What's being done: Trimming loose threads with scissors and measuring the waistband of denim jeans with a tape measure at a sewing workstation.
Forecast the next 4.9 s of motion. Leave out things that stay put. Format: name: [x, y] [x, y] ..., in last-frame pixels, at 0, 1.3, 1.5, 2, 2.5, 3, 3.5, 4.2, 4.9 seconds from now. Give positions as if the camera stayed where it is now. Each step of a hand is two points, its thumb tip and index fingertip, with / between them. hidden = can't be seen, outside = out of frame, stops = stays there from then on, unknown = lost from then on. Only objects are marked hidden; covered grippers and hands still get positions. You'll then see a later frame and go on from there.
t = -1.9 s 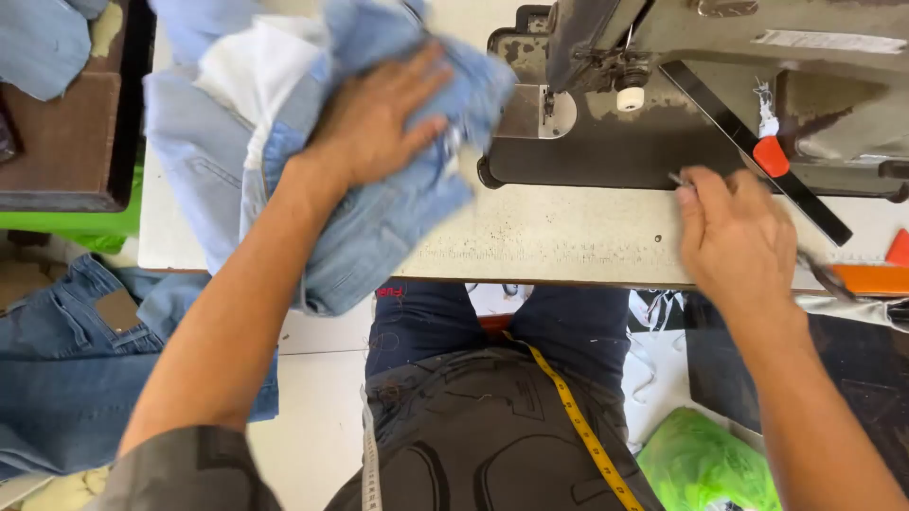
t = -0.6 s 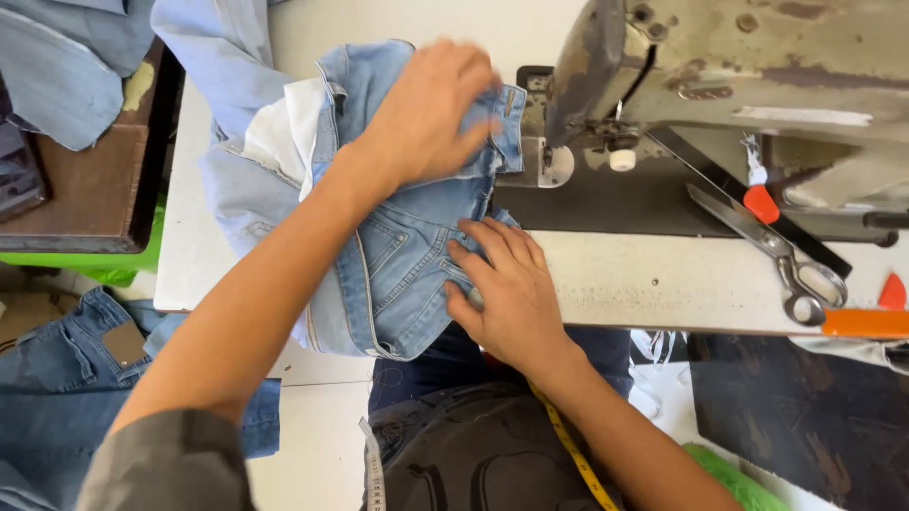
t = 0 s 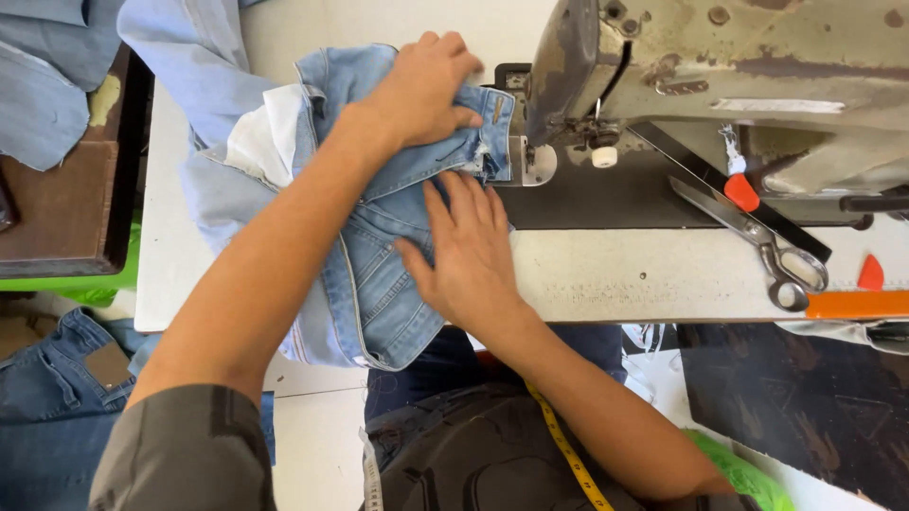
light blue denim jeans: [334, 185] [327, 190] [327, 192] [324, 201] [319, 201] [317, 202] [319, 196] [313, 196] [334, 198]
left hand: [481, 125]/[476, 70] [433, 105]/[433, 111] [454, 133]/[444, 111] [469, 152]/[450, 150] [453, 169]/[449, 171] [449, 181]/[452, 167] [456, 127]/[415, 141] [430, 174]/[428, 139] [462, 216]/[458, 180]
right hand: [398, 240]/[427, 186] [440, 237]/[455, 198] [454, 180]/[475, 204] [452, 188]/[467, 197] [458, 188]/[457, 195] [464, 187]/[460, 191] [467, 185]/[472, 198] [397, 307]/[418, 246] [456, 301]/[474, 238]

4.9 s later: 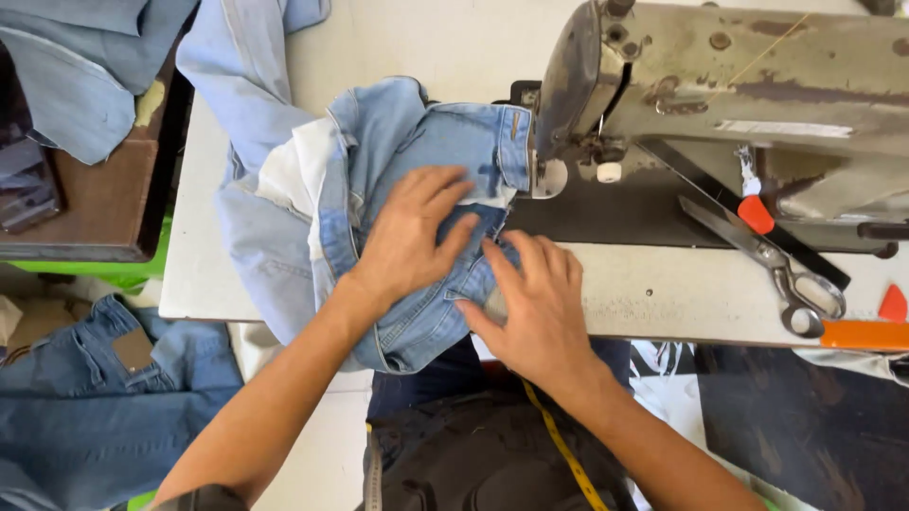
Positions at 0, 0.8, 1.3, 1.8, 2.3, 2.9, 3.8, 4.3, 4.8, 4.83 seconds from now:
light blue denim jeans: [352, 199] [321, 193] [313, 202] [315, 197] [309, 204] [299, 213] [377, 222] [377, 213] [373, 207] [372, 206]
left hand: [473, 222]/[471, 188] [401, 184]/[407, 203] [413, 203]/[418, 184] [400, 203]/[412, 183] [404, 199]/[407, 174] [416, 262]/[447, 199] [531, 203]/[500, 139] [532, 144]/[523, 81] [487, 169]/[476, 169] [489, 172]/[478, 173]
right hand: [463, 304]/[484, 244] [474, 189]/[460, 175] [436, 186]/[432, 186] [457, 191]/[458, 195] [430, 192]/[424, 174] [501, 227]/[485, 264] [536, 390]/[525, 381] [480, 276]/[499, 231] [470, 224]/[471, 195] [470, 220]/[470, 192]

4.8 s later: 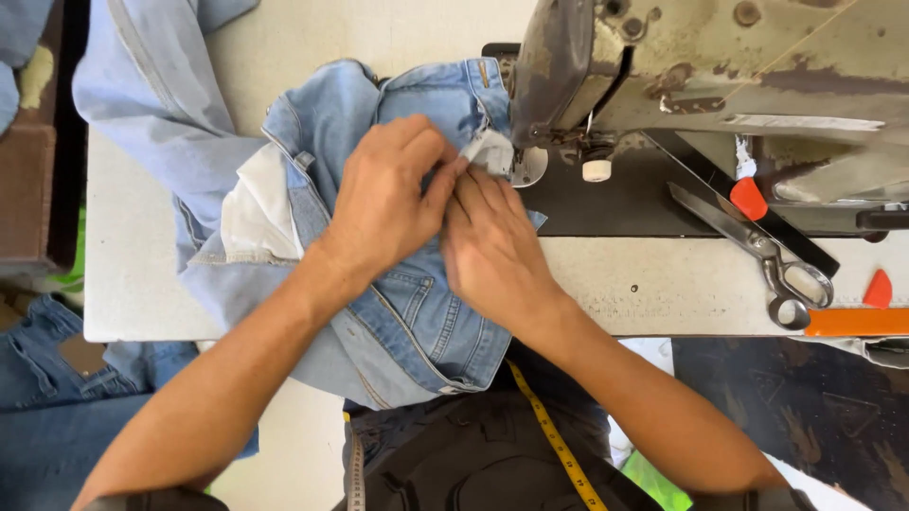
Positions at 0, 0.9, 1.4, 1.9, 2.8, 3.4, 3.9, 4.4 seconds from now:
light blue denim jeans: [324, 213] [337, 222] [336, 235] [345, 213] [360, 220] [358, 222] [368, 211] [371, 207]
left hand: [461, 165]/[449, 168] [488, 193]/[487, 193] [472, 225]/[487, 200] [503, 106]/[527, 64] [397, 245]/[385, 232] [388, 257]/[402, 228] [510, 186]/[505, 191] [511, 174]/[507, 192]
right hand: [441, 222]/[440, 189] [468, 296]/[486, 237] [455, 292]/[483, 215] [470, 271]/[497, 209] [492, 271]/[515, 212] [414, 286]/[454, 203] [475, 325]/[500, 261] [476, 325]/[501, 266]

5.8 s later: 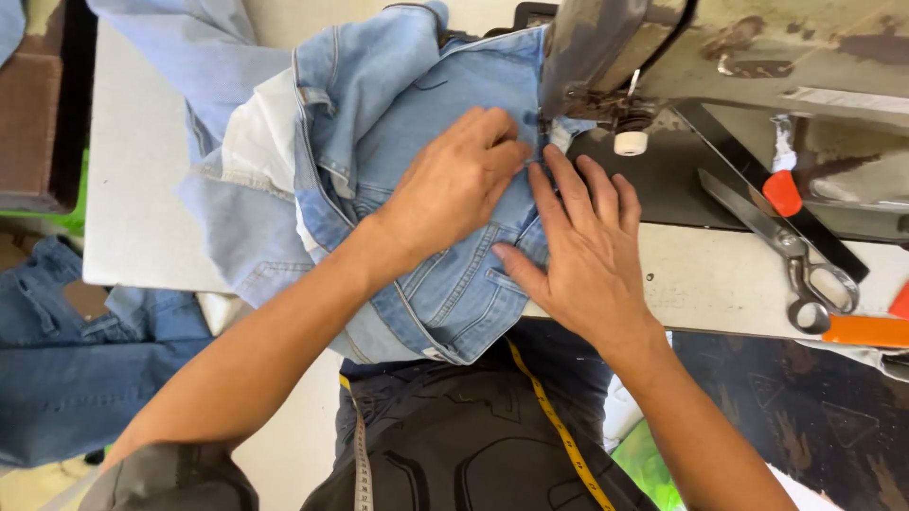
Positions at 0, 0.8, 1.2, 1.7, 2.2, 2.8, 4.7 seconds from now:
light blue denim jeans: [348, 177] [359, 176] [350, 178] [344, 181] [349, 179] [351, 180] [278, 172]
left hand: [520, 160]/[522, 158] [532, 166]/[528, 153] [509, 210]/[526, 163] [508, 209]/[525, 165] [509, 208]/[526, 166] [512, 200]/[529, 158] [463, 191]/[437, 63]
right hand: [495, 246]/[533, 169] [500, 262]/[543, 181] [550, 167]/[564, 134] [556, 144]/[544, 146] [582, 116]/[602, 137] [528, 215]/[537, 175] [857, 291]/[861, 263]

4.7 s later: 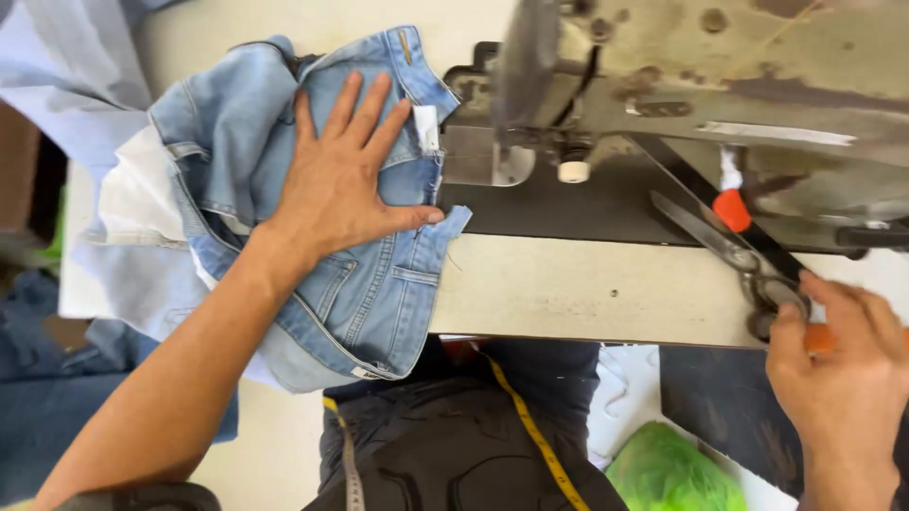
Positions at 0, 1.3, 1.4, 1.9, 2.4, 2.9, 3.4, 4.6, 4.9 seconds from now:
light blue denim jeans: [263, 206] [210, 207] [209, 204] [216, 205] [227, 214] [251, 233] [261, 223] [254, 230] [259, 218]
large metal tailor's scissors: [744, 260] [483, 355] [482, 358] [605, 294] [631, 275] stops
left hand: [440, 218]/[412, 102] [373, 271]/[384, 265] [372, 271]/[381, 266] [357, 278]/[345, 290] [372, 293]/[364, 296] [470, 189]/[444, 127] [480, 180]/[465, 118] [447, 166]/[431, 154] [420, 125]/[405, 122]
right hand: [811, 304]/[813, 277] [462, 419]/[472, 441] [458, 423]/[469, 444] [564, 353]/[588, 359] [426, 242]/[428, 231] [449, 260]/[449, 266] [453, 372]/[465, 386] [450, 281]/[468, 310] [424, 417]/[453, 427]

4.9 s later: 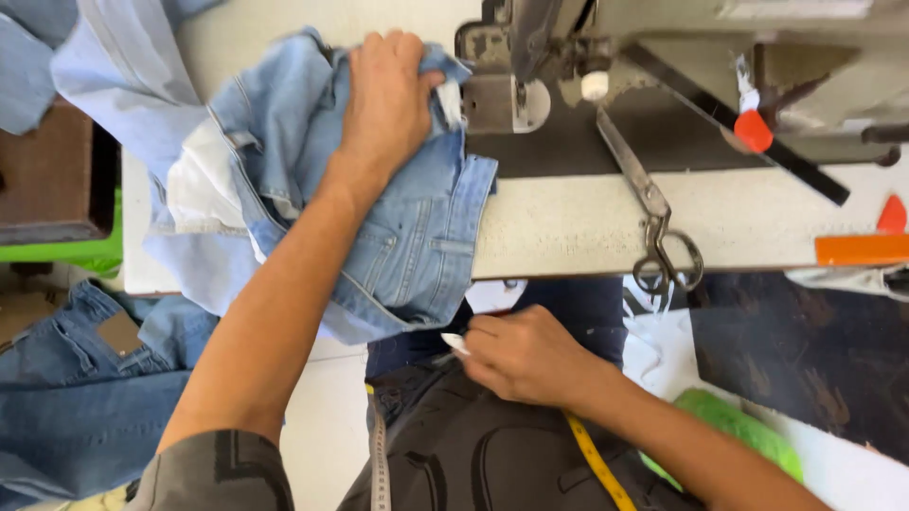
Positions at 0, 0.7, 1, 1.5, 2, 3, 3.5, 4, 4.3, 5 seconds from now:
light blue denim jeans: [291, 177] [270, 165] [262, 164] [271, 175] [266, 189] [265, 175] [268, 202] stops
large metal tailor's scissors: [652, 200] [652, 200] [641, 198] [505, 266] [496, 268] [486, 281] [486, 275] [482, 254] [480, 253] [474, 249]
left hand: [435, 75]/[420, 71] [472, 257]/[481, 201] [451, 253]/[439, 251] [453, 223]/[424, 118] [451, 218]/[404, 120] [424, 196]/[420, 175] [425, 186]/[419, 136] [424, 148]/[446, 88] stops
right hand: [465, 348]/[493, 357] [610, 284]/[614, 260] [642, 268]/[650, 231] [511, 330]/[516, 273] [506, 327]/[505, 269] [476, 338]/[490, 281] [471, 330]/[490, 270] [464, 304]/[487, 249] [463, 311]/[483, 247] [451, 293]/[475, 231]

